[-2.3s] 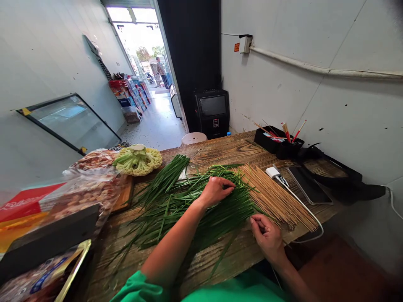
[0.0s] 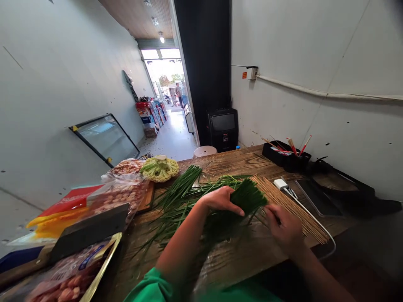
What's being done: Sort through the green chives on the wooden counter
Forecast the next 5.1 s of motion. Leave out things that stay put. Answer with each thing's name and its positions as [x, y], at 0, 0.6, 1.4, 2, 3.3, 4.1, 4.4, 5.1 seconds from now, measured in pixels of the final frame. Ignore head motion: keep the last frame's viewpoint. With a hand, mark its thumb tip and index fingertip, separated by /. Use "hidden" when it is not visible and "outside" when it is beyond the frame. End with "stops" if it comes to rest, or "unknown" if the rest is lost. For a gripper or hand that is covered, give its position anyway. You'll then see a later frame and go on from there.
skewered bunch of green chives: [241, 204] [246, 189] [234, 126] [178, 179] [185, 182] stops
bamboo skewer with a few chives: hidden hidden hidden hidden hidden [270, 239] [269, 238] [264, 232]
pile of loose green chives: [200, 196] [200, 196] [200, 196] [200, 196] [222, 203] [216, 203] [218, 202] [216, 200]
left hand: [244, 216]/[241, 207] [220, 208]/[224, 194] [181, 211]/[181, 200] [180, 218]/[183, 221] [208, 227]/[213, 207] [190, 227]/[192, 228] [189, 222]/[194, 213] [190, 201]/[192, 201]
right hand: [266, 209]/[262, 210] [272, 172]/[270, 172] [257, 115]/[262, 114] [196, 165]/[197, 167] [285, 196]/[284, 200] [269, 228]/[264, 224] [264, 231]/[263, 230] [258, 225]/[254, 214]

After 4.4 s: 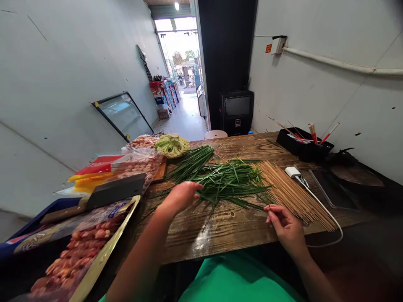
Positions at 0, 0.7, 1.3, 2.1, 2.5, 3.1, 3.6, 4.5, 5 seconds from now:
bamboo skewer with a few chives: [273, 217] [268, 212] [264, 220] [261, 220] [260, 221] [261, 221] [261, 222] [262, 216] [262, 216]
left hand: [197, 195]/[202, 188] [199, 177]/[201, 178] [209, 199]/[210, 197] [242, 183]/[242, 183] [242, 183]/[243, 183] [242, 187]/[245, 187] [246, 192]/[249, 192] [244, 178]/[243, 181] [248, 179]/[250, 182]
right hand: [269, 210]/[267, 210] [264, 205]/[260, 196] [258, 213]/[253, 208] [256, 214]/[251, 206] [257, 213]/[251, 205] [256, 213]/[251, 204] [256, 212]/[251, 206] [260, 209]/[258, 215] [259, 209]/[258, 217]

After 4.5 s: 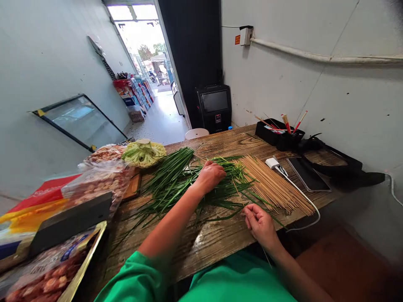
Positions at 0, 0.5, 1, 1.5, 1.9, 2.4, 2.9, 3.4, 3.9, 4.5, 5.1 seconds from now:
left hand: [227, 178]/[227, 181] [231, 179]/[233, 181] [230, 180]/[232, 182] [237, 208]/[241, 210] [218, 182]/[214, 181] [224, 182]/[225, 183] [224, 182]/[226, 183] [233, 191]/[237, 193] [219, 184]/[218, 185] [229, 188]/[228, 189] [230, 179]/[232, 181]

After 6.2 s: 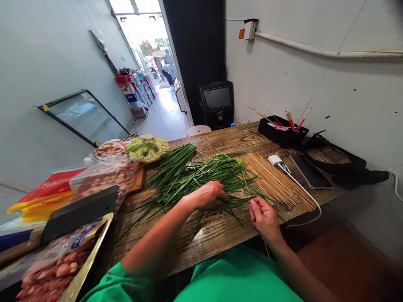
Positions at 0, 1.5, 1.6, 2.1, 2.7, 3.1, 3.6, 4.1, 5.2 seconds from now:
left hand: [224, 203]/[229, 203] [228, 181]/[229, 183] [231, 180]/[232, 180] [230, 177]/[232, 175] [235, 174]/[235, 175] [233, 173]/[234, 175] [234, 174]/[235, 174] [244, 187]/[247, 188] [230, 173]/[233, 173]

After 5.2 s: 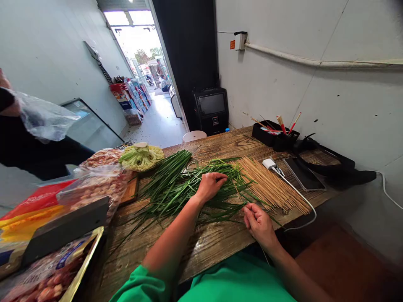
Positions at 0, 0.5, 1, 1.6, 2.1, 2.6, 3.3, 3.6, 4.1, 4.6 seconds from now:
left hand: [226, 179]/[229, 178] [228, 179]/[230, 180] [228, 179]/[231, 179] [243, 202]/[247, 202] [216, 183]/[215, 182] [221, 176]/[222, 177] [227, 180]/[229, 182] [228, 181]/[230, 182] [227, 181]/[230, 182] [225, 185]/[230, 185]

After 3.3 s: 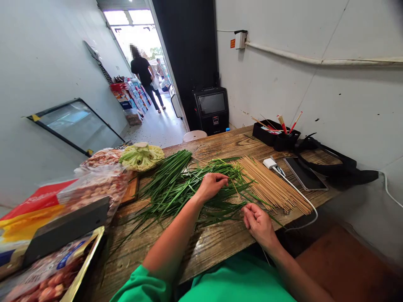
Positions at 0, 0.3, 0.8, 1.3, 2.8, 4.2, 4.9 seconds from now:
left hand: [227, 180]/[230, 181] [228, 180]/[231, 181] [227, 181]/[231, 182] [226, 184]/[230, 185] [222, 170]/[222, 167] [224, 183]/[226, 184] [229, 181]/[231, 181]

